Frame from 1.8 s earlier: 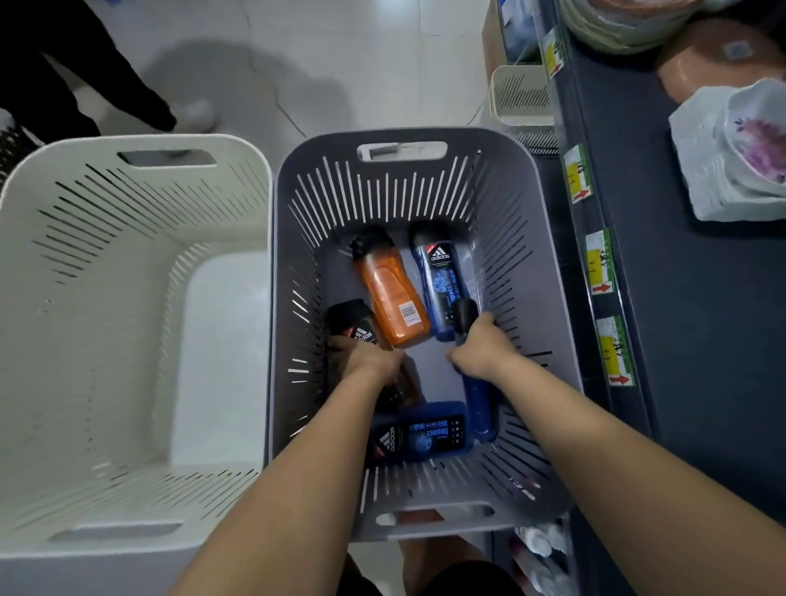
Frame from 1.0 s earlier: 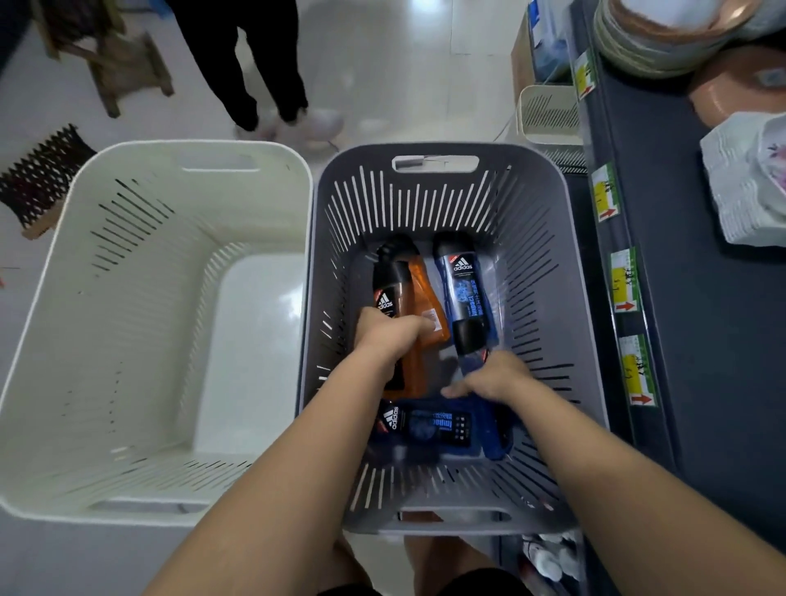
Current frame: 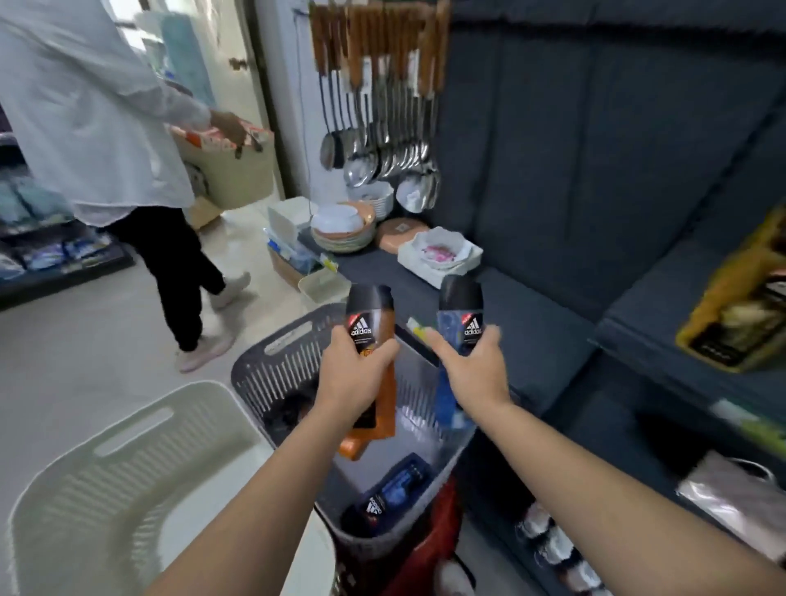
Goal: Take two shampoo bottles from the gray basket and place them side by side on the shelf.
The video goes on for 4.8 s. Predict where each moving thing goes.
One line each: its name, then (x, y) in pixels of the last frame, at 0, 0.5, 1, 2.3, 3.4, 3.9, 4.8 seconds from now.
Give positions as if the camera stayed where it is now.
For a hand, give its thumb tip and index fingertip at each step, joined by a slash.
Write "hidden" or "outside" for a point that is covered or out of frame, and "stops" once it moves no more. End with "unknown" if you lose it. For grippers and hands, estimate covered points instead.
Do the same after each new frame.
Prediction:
orange Adidas shampoo bottle: (370, 362) (686, 392) outside outside stops
blue Adidas shampoo bottle: (458, 351) outside outside outside outside stops
left hand: (395, 338)/(366, 336) outside/(746, 362) outside outside (706, 415)/(695, 370) (332, 396)/(313, 354) (393, 510)/(381, 469)
right hand: (429, 329)/(465, 336) outside outside outside outside (442, 392)/(456, 350) (356, 396)/(360, 381)

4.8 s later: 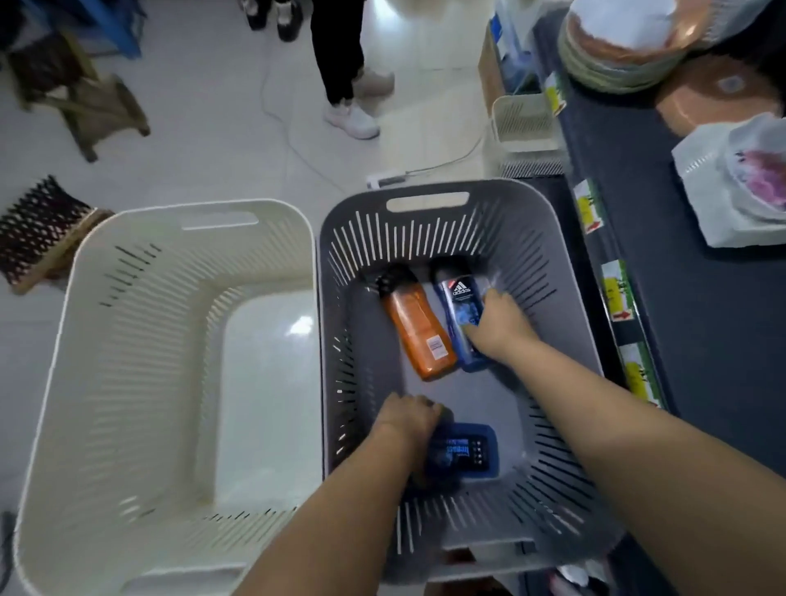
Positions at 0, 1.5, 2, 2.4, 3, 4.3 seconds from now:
blue Adidas shampoo bottle: (440, 452) (441, 313) hidden hidden hidden hidden
blue Adidas shampoo bottle: (463, 312) (569, 323) hidden hidden hidden hidden
left hand: (426, 474)/(445, 412) (481, 308)/(425, 264) unknown
right hand: (468, 321)/(487, 302) (511, 321)/(597, 319) unknown

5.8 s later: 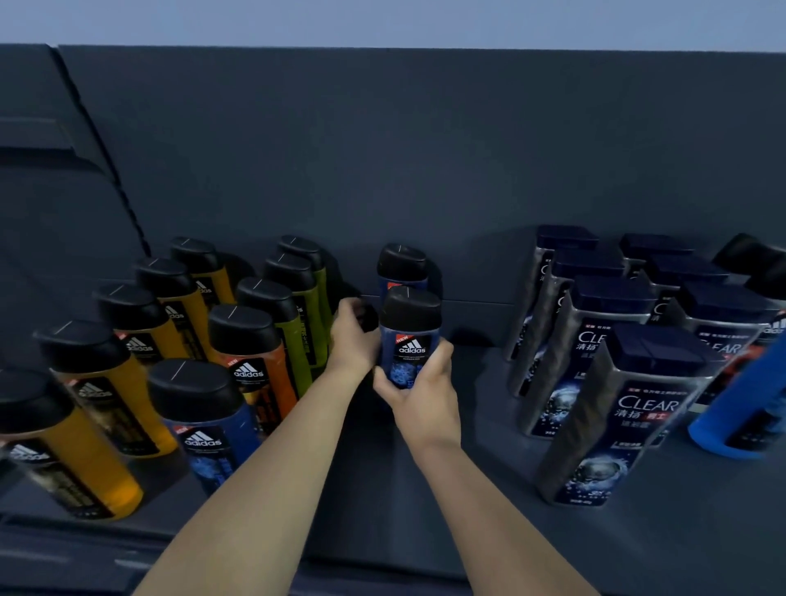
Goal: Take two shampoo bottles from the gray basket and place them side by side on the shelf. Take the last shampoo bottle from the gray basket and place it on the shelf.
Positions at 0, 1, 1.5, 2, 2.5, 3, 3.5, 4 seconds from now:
blue Adidas shampoo bottle: (409, 345) (396, 317) (399, 307) stops
left hand: (389, 321)/(371, 304) (390, 337)/(384, 311) (406, 432)/(368, 363) outside outside outside outside outside
right hand: (376, 369)/(423, 350) (386, 353)/(406, 325) (413, 398)/(448, 349) outside outside outside outside outside

